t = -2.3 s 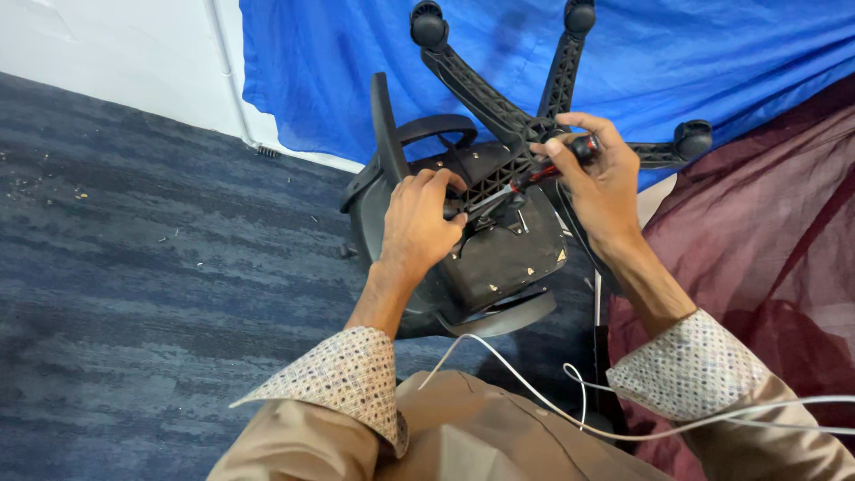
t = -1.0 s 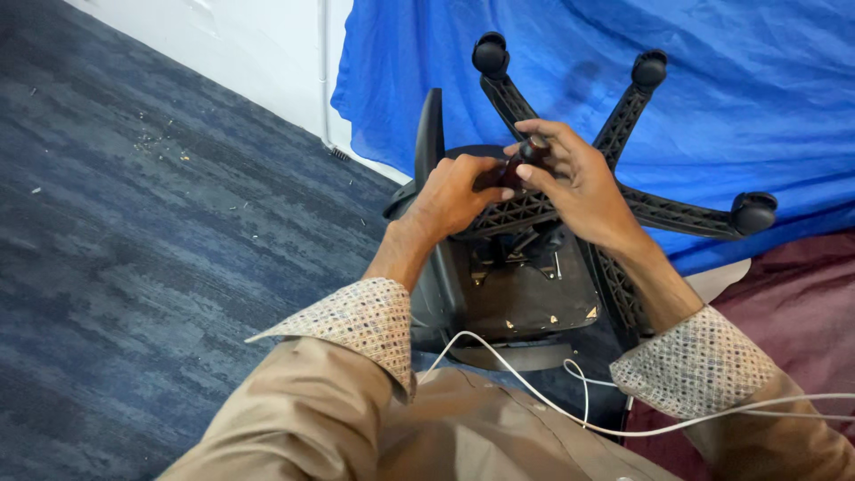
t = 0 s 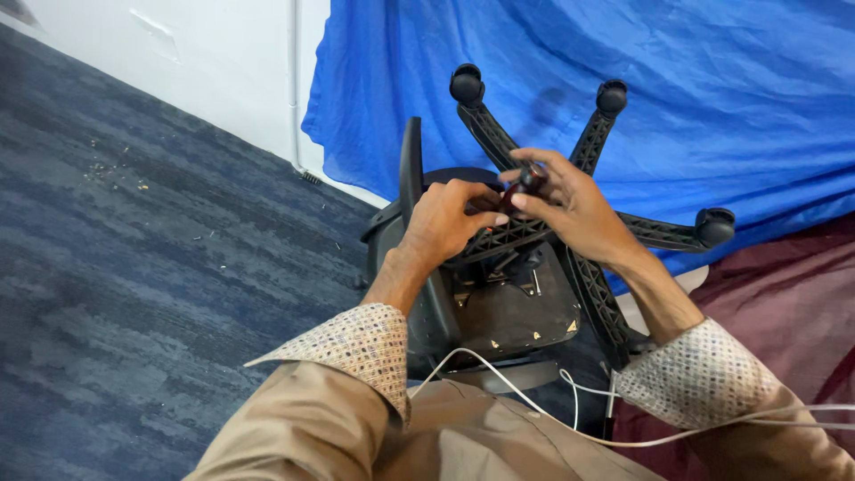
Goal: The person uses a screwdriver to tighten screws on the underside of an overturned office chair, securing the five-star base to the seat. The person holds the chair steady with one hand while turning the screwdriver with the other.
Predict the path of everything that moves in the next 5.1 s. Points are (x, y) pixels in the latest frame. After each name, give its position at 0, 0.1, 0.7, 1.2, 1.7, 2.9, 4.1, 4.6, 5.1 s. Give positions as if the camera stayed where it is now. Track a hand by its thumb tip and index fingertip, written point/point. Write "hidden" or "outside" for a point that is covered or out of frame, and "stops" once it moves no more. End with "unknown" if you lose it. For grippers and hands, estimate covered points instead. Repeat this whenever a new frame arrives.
red and black screwdriver: (518, 188) (518, 192) (518, 207) (536, 218) (524, 200) (533, 213) (532, 219) (533, 221) (527, 212)
left hand: (508, 219)/(496, 199) (507, 222)/(501, 201) (517, 235)/(508, 212) (530, 244)/(531, 215) (519, 226)/(514, 201) (527, 249)/(514, 215) (527, 254)/(513, 220) (528, 250)/(519, 211) (530, 240)/(520, 197)
right hand: (518, 199)/(514, 165) (520, 203)/(518, 174) (523, 217)/(526, 184) (530, 225)/(525, 199) (523, 204)/(525, 178) (527, 214)/(538, 193) (528, 212)/(559, 207) (531, 211)/(554, 200) (532, 209)/(542, 182)

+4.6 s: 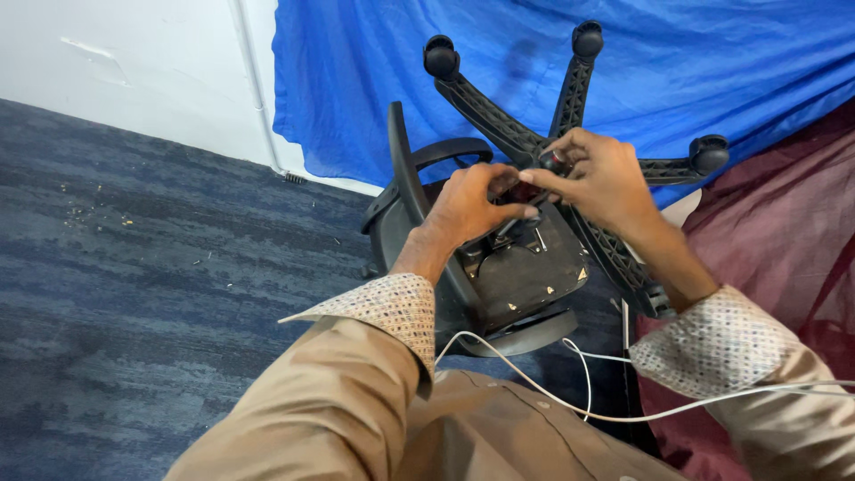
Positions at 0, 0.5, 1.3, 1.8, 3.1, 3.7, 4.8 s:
red and black screwdriver: (530, 184) (523, 177) (528, 181) (529, 180) (520, 170) stops
left hand: (531, 214)/(513, 178) (530, 204)/(511, 165) (525, 212)/(511, 185) (526, 211)/(510, 184) (517, 199)/(511, 176) (517, 198)/(508, 161) (519, 197)/(511, 172)
right hand: (527, 175)/(546, 160) (528, 173)/(532, 145) (518, 165)/(546, 167) (518, 168)/(546, 172) (528, 167)/(527, 138) stops

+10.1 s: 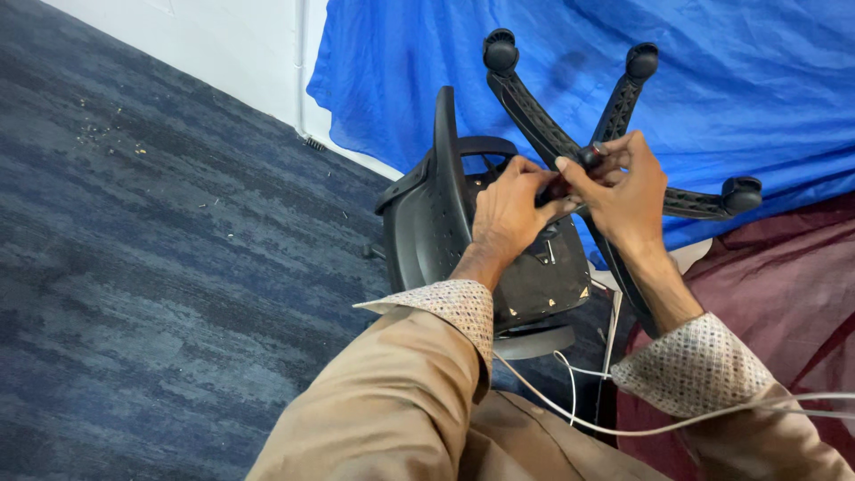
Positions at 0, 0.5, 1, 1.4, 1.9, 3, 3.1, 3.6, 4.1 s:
red and black screwdriver: (558, 180) (561, 179) (566, 181) (571, 183) (579, 184) (569, 179) (570, 175) (573, 177) (577, 182)
right hand: (564, 161)/(599, 153) (576, 171)/(592, 141) (590, 172)/(597, 142) (590, 173)/(604, 138) (589, 167)/(604, 149) (577, 161)/(596, 142) (585, 170)/(589, 135) (586, 171)/(594, 140) (587, 170)/(598, 144)

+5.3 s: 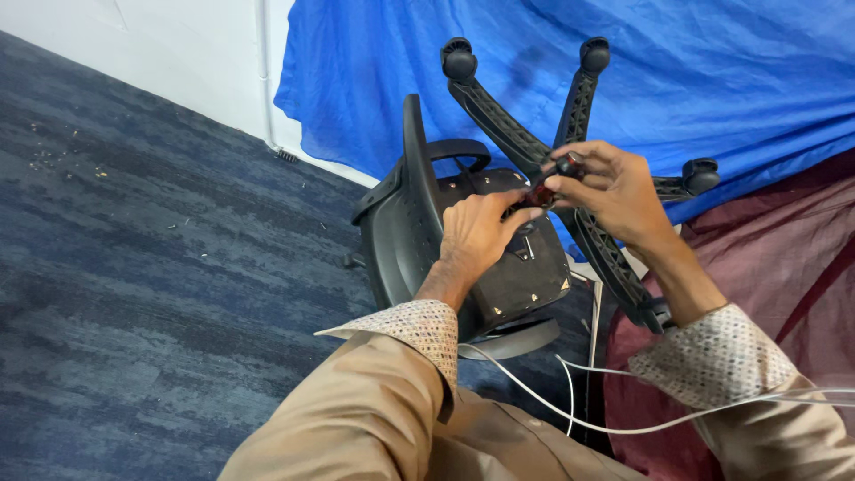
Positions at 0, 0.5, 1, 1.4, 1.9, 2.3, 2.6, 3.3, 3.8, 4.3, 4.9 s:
right hand: (556, 178)/(559, 154) (552, 182)/(554, 155) (555, 181)/(562, 158) (562, 181)/(560, 155) (566, 183)/(563, 157) (553, 179)/(568, 165) (547, 179)/(568, 172) (545, 183)/(554, 167) (545, 186)/(554, 166) (551, 176)/(570, 166) (558, 180)/(568, 157)

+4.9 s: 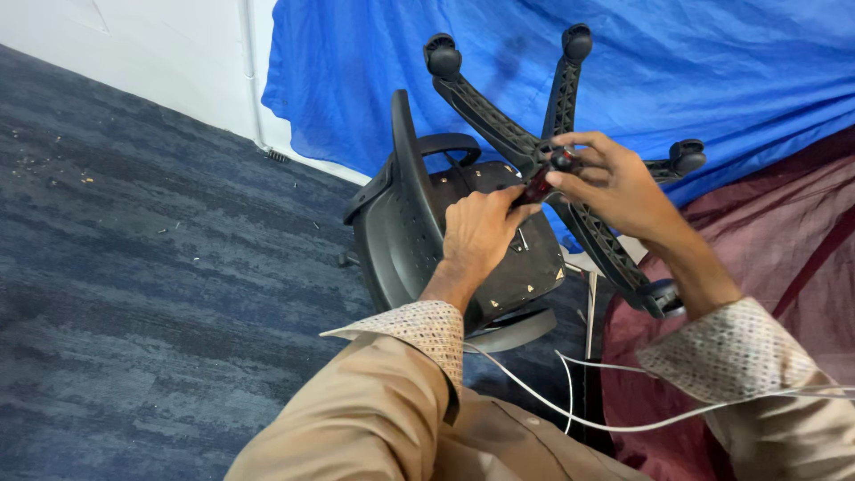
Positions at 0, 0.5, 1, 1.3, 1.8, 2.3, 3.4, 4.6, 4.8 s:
red and black screwdriver: (540, 184) (542, 184) (537, 190) (536, 193) (533, 191) (527, 180) (523, 176) stops
left hand: (539, 207)/(526, 190) (539, 206)/(524, 194) (532, 214)/(516, 202) (539, 212)/(514, 202) (537, 212)/(515, 200) (535, 207)/(510, 184) (528, 200)/(507, 178) (523, 194)/(502, 183) (520, 195)/(510, 184)
right hand: (551, 175)/(561, 152) (551, 178)/(552, 146) (544, 181)/(549, 150) (538, 176)/(568, 164) (537, 172)/(567, 161) (537, 171)/(551, 143) (528, 168)/(540, 135) (518, 152)/(541, 135) (536, 162)/(536, 132)

